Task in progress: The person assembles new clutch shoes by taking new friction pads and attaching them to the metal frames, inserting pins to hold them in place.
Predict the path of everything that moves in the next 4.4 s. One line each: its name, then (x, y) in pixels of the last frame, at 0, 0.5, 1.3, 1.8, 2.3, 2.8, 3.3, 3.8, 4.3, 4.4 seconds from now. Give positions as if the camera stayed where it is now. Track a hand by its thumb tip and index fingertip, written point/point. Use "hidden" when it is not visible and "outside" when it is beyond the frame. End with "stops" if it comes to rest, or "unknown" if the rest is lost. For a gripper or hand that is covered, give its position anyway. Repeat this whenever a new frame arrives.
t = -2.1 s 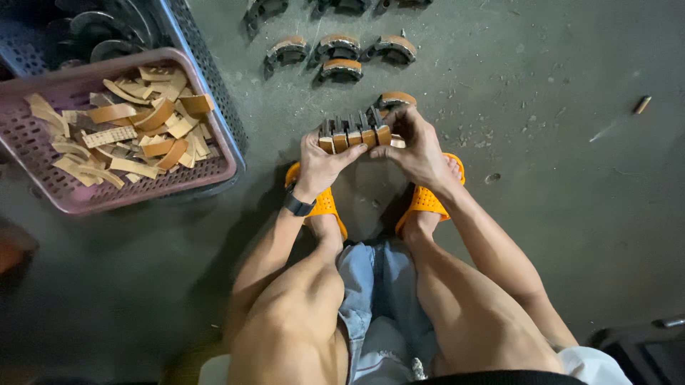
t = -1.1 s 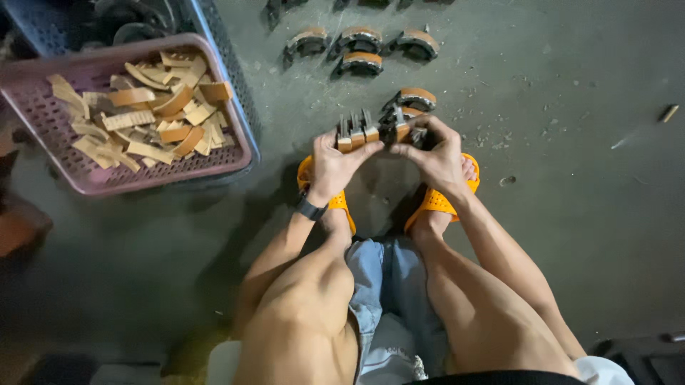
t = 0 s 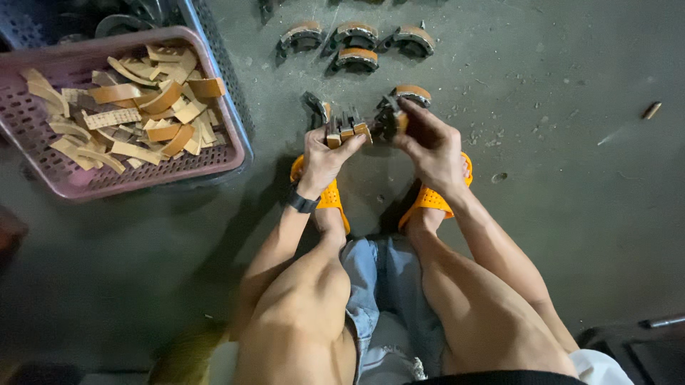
stack of clutch shoes: (347, 132) (359, 133) (346, 123) (347, 110) (353, 114) (355, 116) (347, 114) (349, 115) (341, 110) (341, 107)
dark worn clutch shoe: hidden hidden outside (420, 41) (391, 110) (465, 44) (481, 30) stops
clutch shoe with brown pad: (412, 40) (412, 40) (412, 40) (412, 40) (412, 40) (412, 40) (414, 55) (384, 105) (429, 34) (429, 34)
left hand: (369, 135)/(359, 142) (371, 142)/(362, 145) (366, 132)/(354, 129) (365, 114)/(352, 119) (376, 122)/(362, 109) (376, 123)/(365, 122) (367, 118)/(355, 121) (373, 121)/(361, 111) (361, 114)/(350, 110) (361, 111)/(348, 107)
right hand: (390, 140)/(399, 103) (370, 152)/(385, 120) (419, 90)/(415, 66) unknown

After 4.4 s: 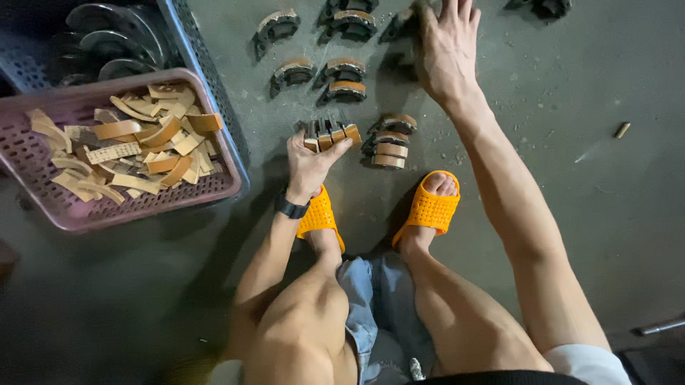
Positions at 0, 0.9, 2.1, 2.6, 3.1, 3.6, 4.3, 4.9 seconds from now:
stack of clutch shoes: (331, 136) (339, 143) outside (330, 124) (303, 161) (282, 145) (303, 151) (324, 174)
clutch shoe with worn pad: (412, 21) (374, 138) (419, 121) (392, 122) (315, 150) hidden hidden hidden
clutch shoe with pale pad: (277, 25) (277, 25) (277, 25) (277, 25) (277, 25) (292, 56) (321, 142) hidden
left hand: (349, 139)/(337, 135) (365, 152)/(352, 144) outside (355, 119)/(358, 113) (308, 149)/(306, 159) (299, 142)/(306, 130) (326, 152)/(314, 163) (346, 176)/(339, 169)
right hand: (427, 46)/outside (360, 159)/(388, 139) (406, 136)/(427, 117) (385, 136)/(401, 116) (328, 137)/(324, 127) (292, 70)/(288, 52) (326, 148)/(326, 135) (386, 177)/(390, 151)

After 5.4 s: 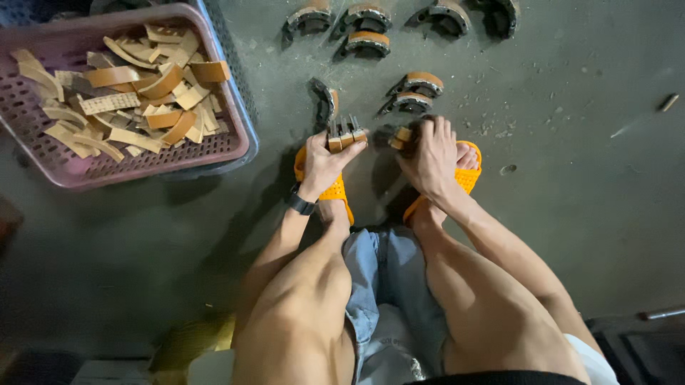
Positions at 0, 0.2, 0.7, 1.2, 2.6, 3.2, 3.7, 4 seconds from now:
stack of clutch shoes: (347, 137) (354, 138) (363, 132) (367, 137) (363, 131) (363, 131) (359, 131) (355, 136)
clutch shoe with orange pad: (422, 83) (422, 83) (422, 83) (422, 83) (422, 83) (427, 116) (440, 90) (440, 90)
clutch shoe with brown pad: (411, 102) (411, 102) (411, 102) (411, 102) (407, 115) (412, 108) stops
clutch shoe with tan pad: (405, 134) (418, 123) (392, 131) (393, 136) (397, 129) stops
clutch shoe with tan pad: (397, 143) (406, 129) (378, 131) (381, 136) (382, 131) (381, 127) stops
left hand: (369, 141)/(359, 141) (374, 143)/(365, 143) (380, 140)/(365, 127) (380, 146)/(369, 136) (381, 138)/(370, 132) (383, 140)/(368, 133) (379, 139)/(366, 132) (376, 144)/(362, 134)
right hand: (401, 160)/(422, 134) (401, 141)/(427, 127) (388, 148)/(400, 131) (388, 153)/(400, 135) (416, 126)/(426, 111) (425, 121)/(443, 119) (429, 117)/(429, 108) (398, 148)/(408, 132)

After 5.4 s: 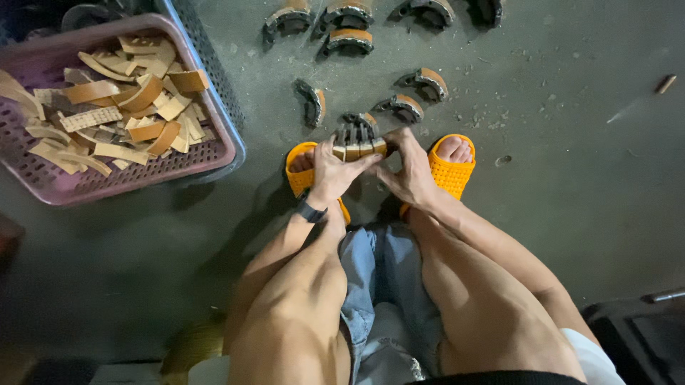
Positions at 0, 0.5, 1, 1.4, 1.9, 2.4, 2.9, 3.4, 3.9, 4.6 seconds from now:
stack of clutch shoes: (356, 148) (348, 142) (351, 142) (362, 139) (351, 130) (353, 136) (356, 124) (357, 122) (354, 147) (331, 149)
clutch shoe with brown pad: (404, 107) (392, 122) (385, 137) (397, 134) (401, 105) (402, 97) stops
clutch shoe with tan pad: (379, 145) (369, 138) (372, 141) (383, 138) (372, 129) (374, 137) (377, 118) (377, 116) (378, 146) (388, 118)
left hand: (380, 156)/(360, 142) (364, 148)/(346, 133) (374, 153)/(357, 138) (385, 148)/(372, 134) (377, 140)/(361, 127) (377, 136)/(361, 127) (352, 99)/(351, 113) (351, 98)/(354, 112) (374, 154)/(362, 148) (360, 157)/(355, 150)
right hand: (375, 160)/(383, 138) (392, 136)/(409, 120) (373, 160)/(395, 136) (384, 158)/(406, 134) (408, 117)/(412, 112) (383, 140)/(379, 124) (380, 110)/(379, 115) (383, 107)/(378, 110) (371, 166)/(382, 134) (400, 125)/(394, 114)

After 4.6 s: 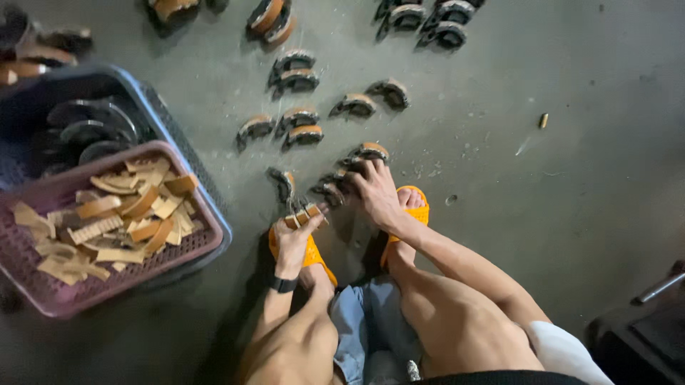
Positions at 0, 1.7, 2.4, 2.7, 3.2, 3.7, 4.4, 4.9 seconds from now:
stack of clutch shoes: (303, 215) (285, 182) (282, 163) (279, 159) (281, 164) (289, 179) (290, 173) (282, 176)
clutch shoe with orange pad: hidden hidden (314, 148) (302, 148) (305, 157) (314, 169) (313, 166) (306, 170)
clutch shoe with grey frame: hidden hidden hidden hidden (277, 13) (326, 162) (332, 51) (330, 46)
left hand: (329, 217)/(323, 212) (305, 182)/(306, 173) (300, 160)/(293, 160) (304, 157)/(292, 154) (302, 163)/(298, 162) (319, 177)/(308, 176) (311, 174)/(306, 168) (303, 174)/(297, 172)
right hand: (353, 184)/(347, 178) (255, 3)/(245, 7) (314, 161)/(317, 146) (304, 159)/(304, 149) (290, 35)/(276, 10) (326, 177)/(330, 157) (328, 58)/(336, 48) outside

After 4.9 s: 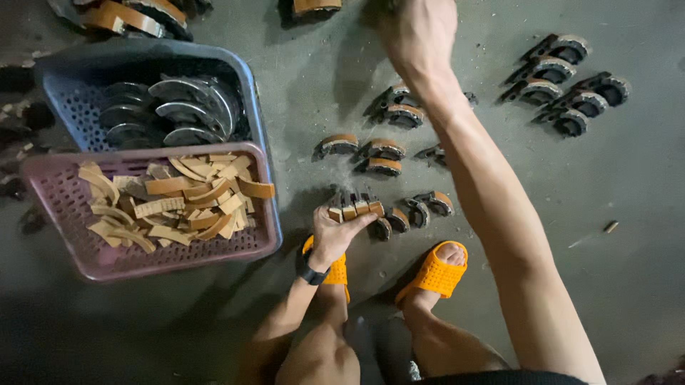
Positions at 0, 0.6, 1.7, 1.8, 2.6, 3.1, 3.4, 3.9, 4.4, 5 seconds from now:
stack of clutch shoes: (354, 210) (369, 229) (354, 225) (350, 223) (189, 365) (227, 329) (251, 306) (296, 264) (337, 244) (330, 238)
clutch shoe with tan pad: (397, 219) (397, 219) (397, 219) (397, 219) (397, 219) (397, 219) (397, 219) (347, 228) (363, 227) (350, 221)
clutch shoe with orange pad: (376, 207) (390, 219) (434, 173) (456, 132) (178, 243) (178, 243) (178, 243) (178, 243) hidden hidden
clutch shoe with orange pad: hidden (409, 210) (450, 172) (471, 130) (174, 231) (174, 231) (174, 231) (174, 231) hidden hidden
left hand: (376, 216)/(370, 210) (393, 238)/(383, 229) (384, 229)/(379, 224) (375, 227)/(371, 218) (205, 355)/(207, 353) unknown
right hand: (392, 10)/outside (407, 237)/(415, 209) (429, 189)/(439, 162) (456, 141)/(466, 129) (207, 289)/(212, 286) (177, 380)/(173, 376) (185, 381)/(188, 375) (341, 261)/(345, 236) (357, 260)/(364, 236) (357, 249)/(350, 237)

